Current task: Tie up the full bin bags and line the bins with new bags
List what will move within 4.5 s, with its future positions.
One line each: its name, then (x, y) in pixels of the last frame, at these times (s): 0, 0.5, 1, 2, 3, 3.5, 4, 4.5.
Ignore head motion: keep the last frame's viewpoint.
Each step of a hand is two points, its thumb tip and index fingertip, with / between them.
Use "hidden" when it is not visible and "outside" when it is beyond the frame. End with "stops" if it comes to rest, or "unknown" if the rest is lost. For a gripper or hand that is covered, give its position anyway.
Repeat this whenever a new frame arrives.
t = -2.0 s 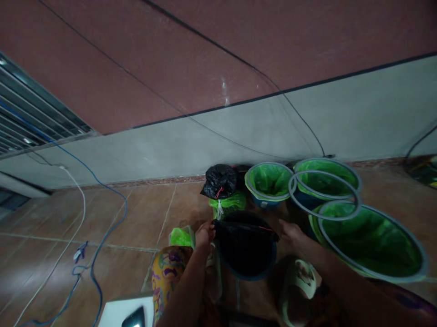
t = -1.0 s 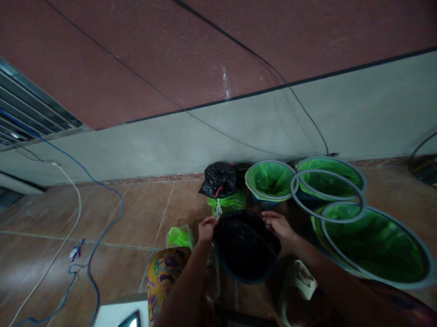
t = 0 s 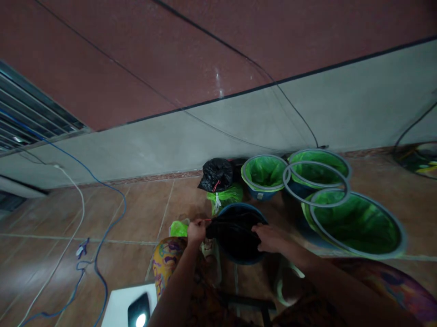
black bin bag with red drawstring: (236, 233) (241, 233) (244, 236) (246, 247) (251, 244) (256, 246) (250, 244) (252, 242)
left hand: (204, 223)/(207, 225) (207, 210)/(211, 213) (203, 211)/(206, 214) (238, 212)/(240, 209) (247, 217)/(245, 225) (258, 233)/(260, 239) (243, 216)/(244, 223) (245, 222)/(251, 221)
right hand: (259, 243)/(253, 233) (260, 216)/(255, 218) (266, 200)/(262, 204) (235, 220)/(235, 231) (244, 206)/(235, 205) (244, 204)/(237, 202) (245, 213)/(245, 219) (246, 216)/(237, 216)

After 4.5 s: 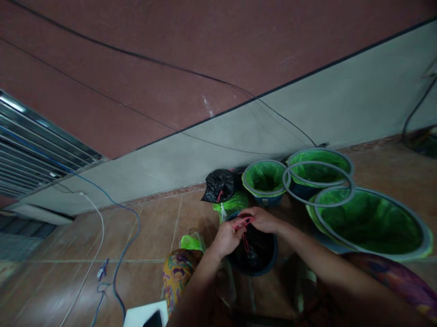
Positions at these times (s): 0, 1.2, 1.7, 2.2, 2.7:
left hand: (244, 230)/(250, 228) (234, 237)/(235, 241) (248, 232)/(246, 232) (245, 229)/(245, 233) (243, 234)/(242, 234)
right hand: (246, 224)/(238, 224) (257, 223)/(254, 227) (240, 227)/(246, 233) (243, 229)/(243, 236) (250, 230)/(249, 234)

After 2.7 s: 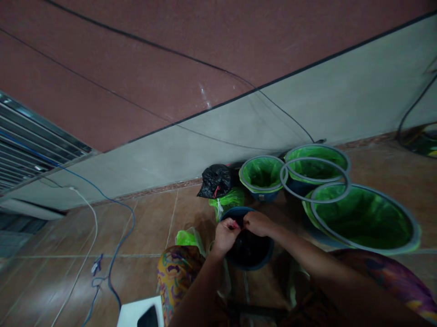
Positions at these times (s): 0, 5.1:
black bin bag with red drawstring: (248, 246) (197, 212)
left hand: (240, 230)/(238, 231) (193, 236)/(192, 237)

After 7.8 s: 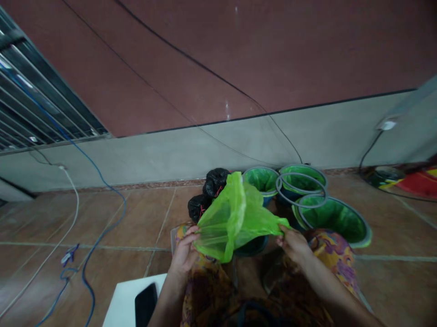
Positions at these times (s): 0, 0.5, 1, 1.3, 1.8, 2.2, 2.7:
green bin bag: (236, 218) (231, 231) (218, 250) (218, 234) (234, 231) (262, 232) (260, 212)
left hand: (200, 236)/(197, 230) (182, 248)/(178, 241) (154, 281)/(151, 276) (157, 265)/(159, 264) (217, 225)/(213, 201) (238, 219)/(241, 208) (213, 207)/(216, 210)

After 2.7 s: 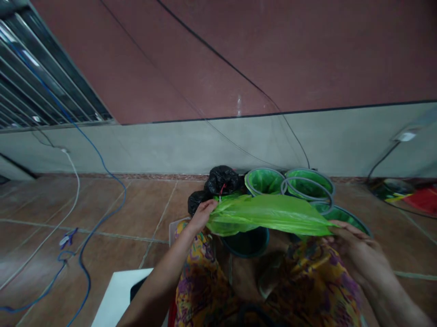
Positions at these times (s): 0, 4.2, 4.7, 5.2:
green bin bag: (266, 215) (246, 223) (242, 222) (245, 231)
left hand: (217, 206)/(219, 209) (230, 231)/(232, 236) (230, 232)/(232, 234) (243, 213)/(241, 214)

